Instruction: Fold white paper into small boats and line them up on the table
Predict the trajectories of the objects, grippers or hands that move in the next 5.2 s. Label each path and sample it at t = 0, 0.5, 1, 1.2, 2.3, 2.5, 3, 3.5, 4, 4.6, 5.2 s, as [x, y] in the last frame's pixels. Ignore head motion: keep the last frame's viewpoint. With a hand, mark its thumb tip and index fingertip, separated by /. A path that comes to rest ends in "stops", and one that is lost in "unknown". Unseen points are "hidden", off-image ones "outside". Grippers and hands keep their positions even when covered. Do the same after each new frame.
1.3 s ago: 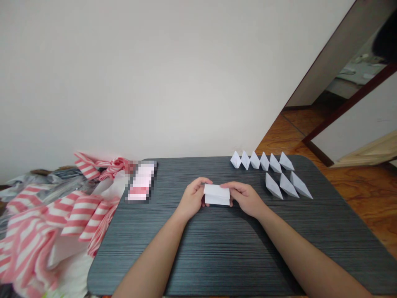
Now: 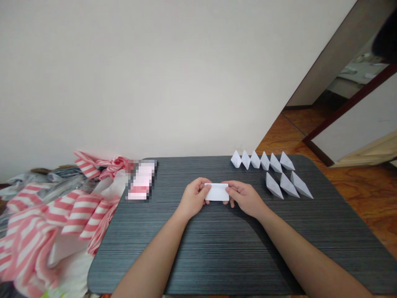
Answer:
white paper sheet: [217, 192] [217, 195] [218, 200] [218, 201] [220, 199] [220, 201] [220, 197] [217, 193] [219, 195] [220, 191] [219, 195]
left hand: [212, 186]/[212, 185] [214, 189]/[215, 187] [218, 191]/[219, 195] [218, 192]/[220, 197] [217, 192]/[217, 198] [216, 191]/[216, 199] [213, 188]/[214, 197] [214, 188]/[215, 192] [215, 190]/[215, 194] [215, 189]/[216, 189] [214, 188]/[215, 180]
right hand: [227, 189]/[220, 184] [225, 191]/[219, 188] [223, 195]/[219, 194] [224, 193]/[222, 199] [226, 192]/[226, 201] [228, 191]/[229, 200] [229, 188]/[229, 197] [224, 192]/[222, 195] [226, 189]/[226, 194] [229, 186]/[226, 195] [228, 190]/[226, 190]

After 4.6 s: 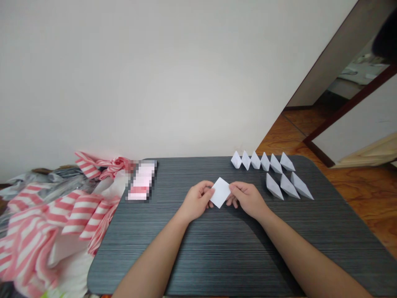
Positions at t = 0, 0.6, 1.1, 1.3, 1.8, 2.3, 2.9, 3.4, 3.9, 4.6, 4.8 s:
white paper sheet: [220, 192] [220, 195] [215, 195] [215, 195] [218, 198] stops
left hand: [215, 189]/[216, 190] [215, 188]/[215, 181] [212, 186]/[212, 187] [213, 186]/[212, 189] [217, 192]/[219, 192] [219, 193]/[217, 192] [218, 192]/[216, 191] [218, 192]/[216, 191] [218, 193]/[217, 193] [220, 197]/[217, 192] [219, 196]/[217, 189]
right hand: [229, 186]/[227, 196] [228, 190]/[226, 190] [225, 200]/[218, 194] [225, 199]/[219, 195] [226, 193]/[226, 195] [226, 193]/[223, 191] [227, 191]/[227, 201] [226, 192]/[228, 202] [225, 194]/[226, 200] stops

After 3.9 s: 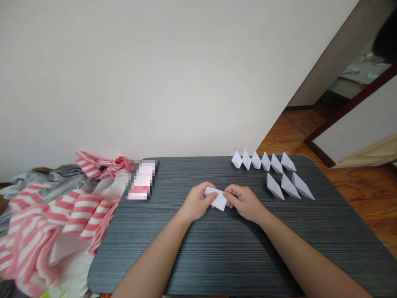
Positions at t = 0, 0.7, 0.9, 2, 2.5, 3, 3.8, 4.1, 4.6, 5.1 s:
white paper sheet: [218, 199] [218, 200] [218, 199] [220, 195] [218, 194] [218, 192] [221, 189] [219, 192] [216, 194] [214, 194]
left hand: [218, 194]/[217, 193] [219, 197]/[217, 192] [219, 196]/[217, 190] [219, 196]/[215, 188] [218, 194]/[214, 187] [217, 192]/[213, 180] [216, 191]/[218, 196] [218, 192]/[220, 198] [216, 190]/[218, 195] [216, 190]/[218, 195]
right hand: [225, 194]/[225, 200] [224, 195]/[225, 201] [224, 194]/[225, 201] [224, 197]/[225, 202] [225, 193]/[227, 202] [228, 189]/[227, 199] [230, 190]/[230, 198] [227, 193]/[227, 200] [229, 194]/[219, 188] [228, 198]/[216, 192]

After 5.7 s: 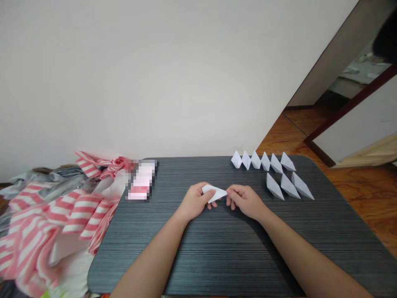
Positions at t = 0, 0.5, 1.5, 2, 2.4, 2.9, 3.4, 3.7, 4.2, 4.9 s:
white paper sheet: [216, 194] [216, 194] [217, 198] [217, 198] [217, 202] [217, 200] [216, 197] stops
left hand: [217, 190]/[217, 194] [217, 191]/[218, 194] [220, 196]/[221, 199] [221, 196]/[222, 201] [219, 195]/[220, 200] [217, 191]/[220, 200] [213, 188]/[216, 198] [212, 187]/[215, 196] stops

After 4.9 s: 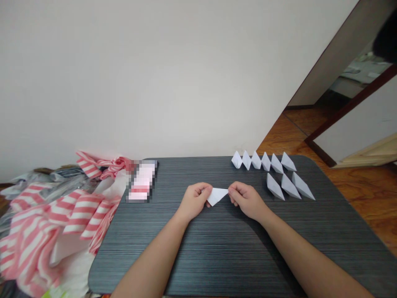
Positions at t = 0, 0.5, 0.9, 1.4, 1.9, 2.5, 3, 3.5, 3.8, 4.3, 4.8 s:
white paper sheet: [216, 195] [217, 200] [216, 198] [218, 196] [219, 199] [220, 197] [223, 201] [225, 203] [221, 198] [220, 195] [220, 192]
left hand: [213, 188]/[215, 194] [217, 193]/[219, 198] [214, 189]/[215, 196] [216, 191]/[218, 190] [219, 194]/[221, 194] [219, 195]/[223, 190] [219, 194]/[219, 195] [223, 201]/[223, 201] [220, 196]/[219, 197] [219, 194]/[218, 198] [216, 190]/[218, 196]
right hand: [229, 190]/[232, 198] [228, 193]/[230, 201] [229, 191]/[231, 199] [230, 189]/[228, 192] [229, 190]/[223, 190] [230, 188]/[225, 189] [228, 189]/[229, 195] [225, 192]/[226, 196] [224, 195]/[224, 201] [225, 193]/[225, 200] [228, 189]/[226, 196]

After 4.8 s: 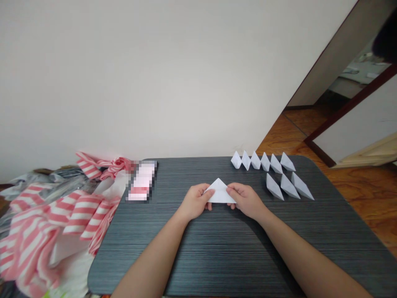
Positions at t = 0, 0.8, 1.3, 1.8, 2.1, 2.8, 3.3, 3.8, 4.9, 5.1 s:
left hand: [215, 190]/[217, 197] [217, 192]/[220, 196] [216, 191]/[218, 196] [218, 196]/[218, 198] [219, 195]/[220, 195] [218, 194]/[221, 191] [219, 198]/[220, 190] stops
right hand: [227, 190]/[225, 196] [228, 191]/[225, 197] [224, 205]/[221, 195] [226, 198]/[224, 202] [226, 195]/[226, 198] [227, 191]/[228, 194] [225, 195]/[226, 188] [224, 196]/[226, 203] stops

